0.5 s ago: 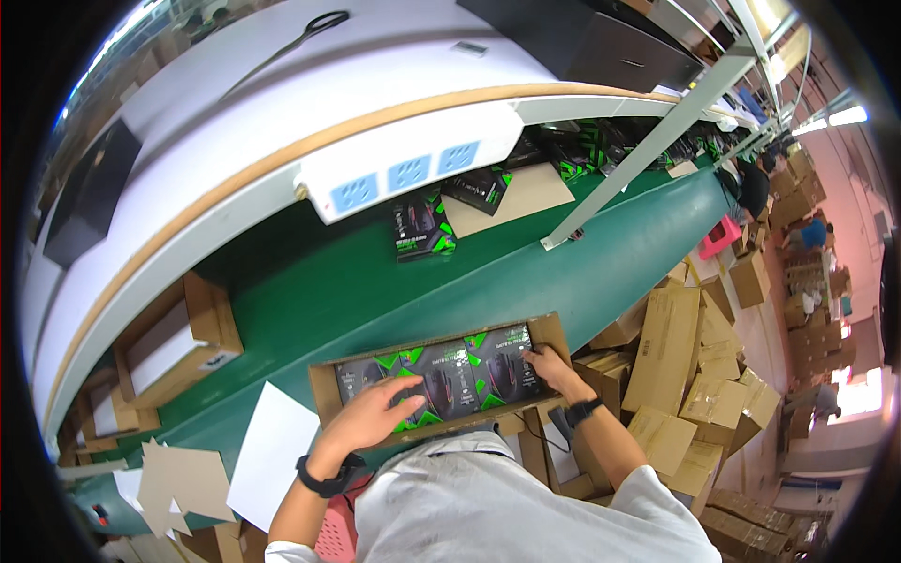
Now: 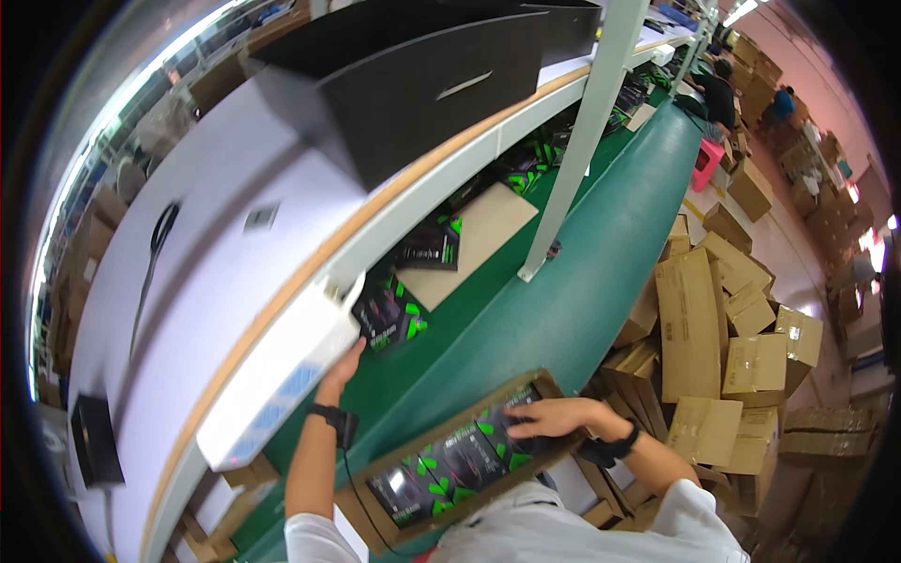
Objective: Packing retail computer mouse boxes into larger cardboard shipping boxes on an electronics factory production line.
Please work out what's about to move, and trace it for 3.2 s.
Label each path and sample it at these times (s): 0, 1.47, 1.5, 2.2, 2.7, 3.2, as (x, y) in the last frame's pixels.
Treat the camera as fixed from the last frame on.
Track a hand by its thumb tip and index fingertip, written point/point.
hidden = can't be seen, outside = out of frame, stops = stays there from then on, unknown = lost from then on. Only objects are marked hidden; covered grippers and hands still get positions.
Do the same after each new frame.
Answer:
black and green mouse box: (389, 311) (321, 374) (343, 373) (415, 493) (400, 495) (399, 504)
black and green mouse box: (428, 243) (415, 310) (449, 312) (490, 426) (461, 451) (455, 456)
left hand: (367, 338)/(351, 335) (297, 388)/(289, 377) (284, 405)/(282, 392) (387, 497)/(383, 478) (390, 498)/(360, 485) (409, 513)/(400, 504)
right hand: (513, 436)/(508, 412) (464, 287)/(458, 275) (479, 286)/(465, 275) (510, 420)/(507, 390) (503, 452)/(485, 417) (497, 445)/(479, 414)

